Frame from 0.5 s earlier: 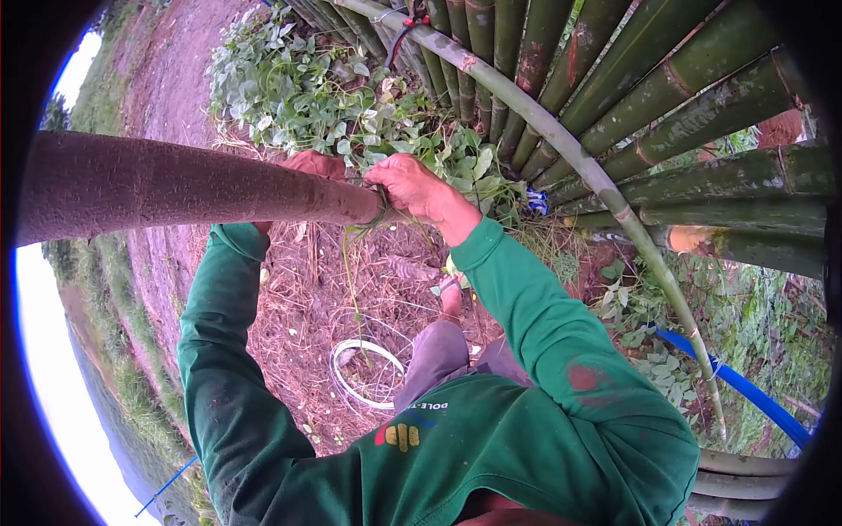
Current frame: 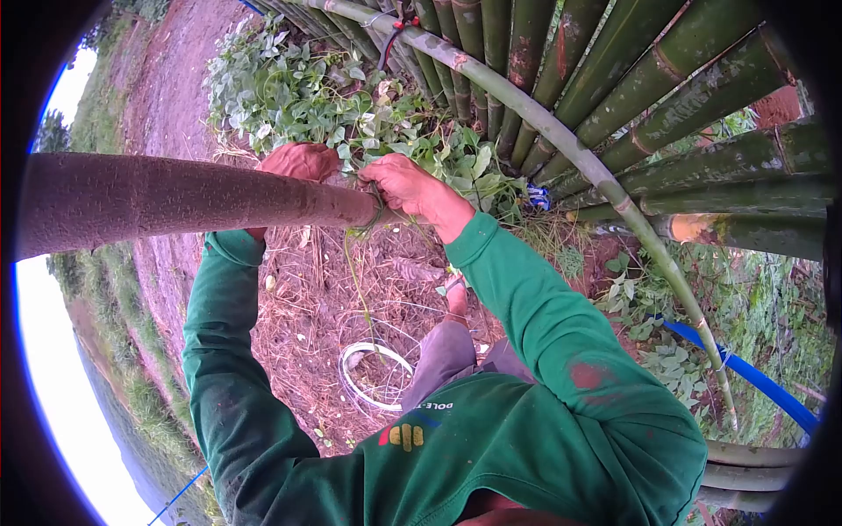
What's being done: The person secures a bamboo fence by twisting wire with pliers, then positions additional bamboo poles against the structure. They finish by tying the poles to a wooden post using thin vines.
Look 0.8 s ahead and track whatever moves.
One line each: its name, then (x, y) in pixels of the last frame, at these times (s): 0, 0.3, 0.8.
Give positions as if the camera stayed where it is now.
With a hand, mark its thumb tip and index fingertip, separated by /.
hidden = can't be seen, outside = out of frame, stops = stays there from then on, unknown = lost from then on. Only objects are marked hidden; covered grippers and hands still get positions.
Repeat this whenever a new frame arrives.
left hand: (329, 178)/(319, 170) (333, 160)/(322, 158) (340, 170)/(341, 166)

